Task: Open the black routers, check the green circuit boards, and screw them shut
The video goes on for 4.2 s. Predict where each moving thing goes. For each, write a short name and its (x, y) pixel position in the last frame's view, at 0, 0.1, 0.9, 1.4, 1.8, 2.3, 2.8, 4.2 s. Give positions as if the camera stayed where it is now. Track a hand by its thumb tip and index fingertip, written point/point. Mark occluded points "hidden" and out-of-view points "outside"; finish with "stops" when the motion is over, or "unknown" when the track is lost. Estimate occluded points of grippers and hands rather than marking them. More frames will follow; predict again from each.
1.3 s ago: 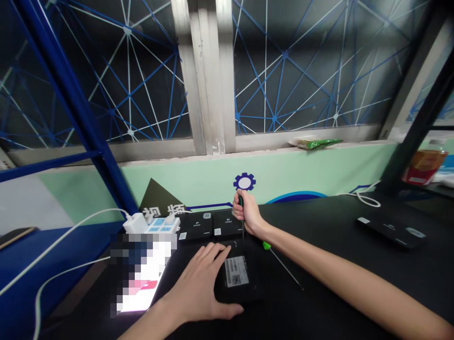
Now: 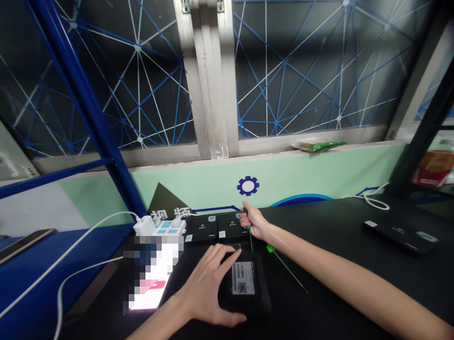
dark green and black screwdriver: hidden hidden (252, 216) (258, 230) (266, 239) (265, 256) (267, 260) (267, 260)
left hand: (241, 326)/(245, 252) (241, 325)/(244, 252) (242, 320)/(241, 252) (223, 261)/(228, 249) (217, 267)/(227, 254) (216, 267)/(226, 255) (217, 264)/(226, 253) (215, 268)/(223, 260)

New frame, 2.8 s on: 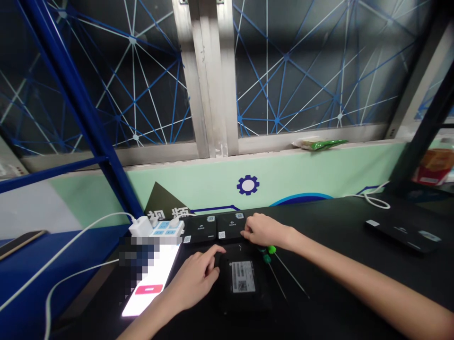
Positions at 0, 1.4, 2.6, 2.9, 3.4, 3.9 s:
black router cover with white label: (243, 278) (243, 278) (243, 273) (243, 264) (235, 237) (224, 229)
left hand: (216, 267)/(226, 255) (215, 271)/(222, 262) (216, 270)/(221, 263) (214, 271)/(211, 280) (213, 271)/(206, 285) (211, 273)/(202, 286)
right hand: (244, 234)/(250, 240) (255, 321)/(237, 269) (252, 312)/(232, 255) (254, 302)/(233, 250) (241, 264)/(223, 222) (228, 250)/(216, 219)

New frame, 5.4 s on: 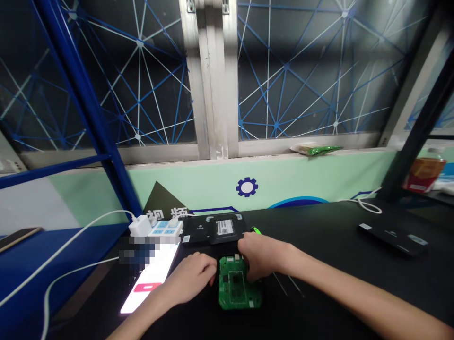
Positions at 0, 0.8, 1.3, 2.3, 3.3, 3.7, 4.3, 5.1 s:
green circuit board: (239, 282) (249, 269) (262, 241) (262, 238) (243, 272) (240, 276) (242, 283) (236, 288)
right hand: (252, 279)/(251, 268) (256, 269)/(256, 265) (259, 253)/(258, 247) (261, 242)/(260, 241) (255, 269)/(254, 266) (255, 270)/(254, 267) (256, 273)/(253, 270) (222, 249)/(216, 214)

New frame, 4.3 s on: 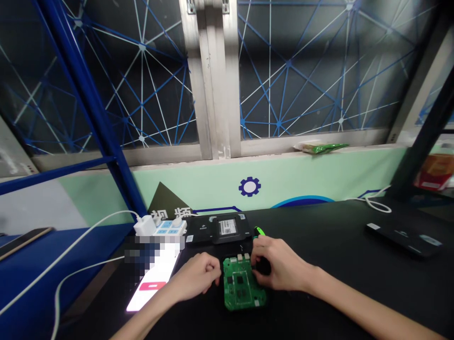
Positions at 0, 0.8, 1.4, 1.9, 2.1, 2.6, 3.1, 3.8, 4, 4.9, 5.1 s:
black router cover with white label: (228, 228) (227, 228) (231, 230) (244, 267) (242, 276) stops
left hand: (218, 275)/(215, 288) (217, 273)/(215, 290) (216, 273)/(215, 291) (218, 272)/(215, 291) (219, 273)/(216, 290) (217, 273)/(215, 290) (218, 272)/(215, 288) (215, 268)/(214, 282) (222, 267)/(221, 260) (236, 307)/(225, 251) (236, 307)/(225, 251)
right hand: (259, 273)/(256, 270) (225, 249)/(219, 214) (228, 251)/(222, 223) (244, 305)/(233, 256) (242, 318)/(230, 264) (239, 321)/(229, 266) (242, 324)/(229, 267) (241, 317)/(228, 268) (246, 299)/(233, 275) (247, 305)/(236, 284) (247, 300)/(235, 282)

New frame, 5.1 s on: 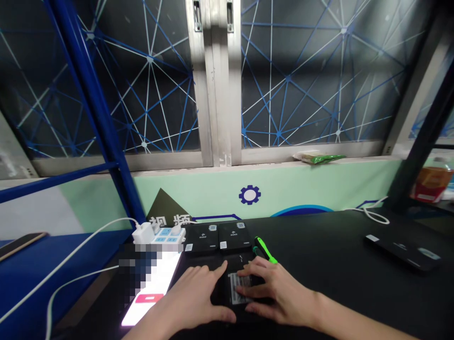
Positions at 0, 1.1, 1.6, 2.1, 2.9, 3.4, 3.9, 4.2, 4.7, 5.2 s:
left hand: (237, 322)/(226, 261) (230, 330)/(225, 259) (232, 332)/(226, 262) (231, 331)/(226, 261) (230, 337)/(226, 259) (229, 337)/(228, 263) outside/(228, 264) (234, 326)/(226, 261) (236, 325)/(226, 260) (234, 322)/(225, 260)
right hand: (248, 314)/(236, 295) (259, 330)/(238, 276) (262, 331)/(243, 276) (259, 332)/(241, 273) (256, 335)/(241, 274) (256, 334)/(251, 288) (256, 336)/(248, 286) (256, 337)/(240, 279) (257, 339)/(237, 284) (257, 337)/(238, 293)

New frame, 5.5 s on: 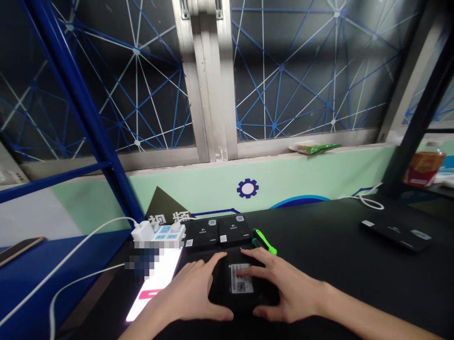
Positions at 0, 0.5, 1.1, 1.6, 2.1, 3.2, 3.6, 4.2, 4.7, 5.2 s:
lime green screwdriver: (271, 248) (271, 248) (271, 248) (271, 248) (271, 248) (271, 248) (271, 248) (271, 248) (282, 253) (289, 241)
left hand: (228, 322)/(224, 253) (228, 330)/(226, 258) (233, 315)/(227, 253) (236, 308)/(225, 251) (233, 312)/(224, 251) (233, 306)/(226, 254) (232, 307)/(226, 254) (238, 308)/(228, 256) (236, 304)/(229, 255) (237, 308)/(231, 256)
right hand: (262, 321)/(238, 275) (265, 330)/(244, 277) (263, 323)/(243, 274) (261, 313)/(243, 280) (262, 316)/(244, 280) (264, 314)/(245, 279) (264, 315)/(248, 277) (264, 270)/(256, 258) (273, 250)/(280, 252) (278, 234)/(289, 240)

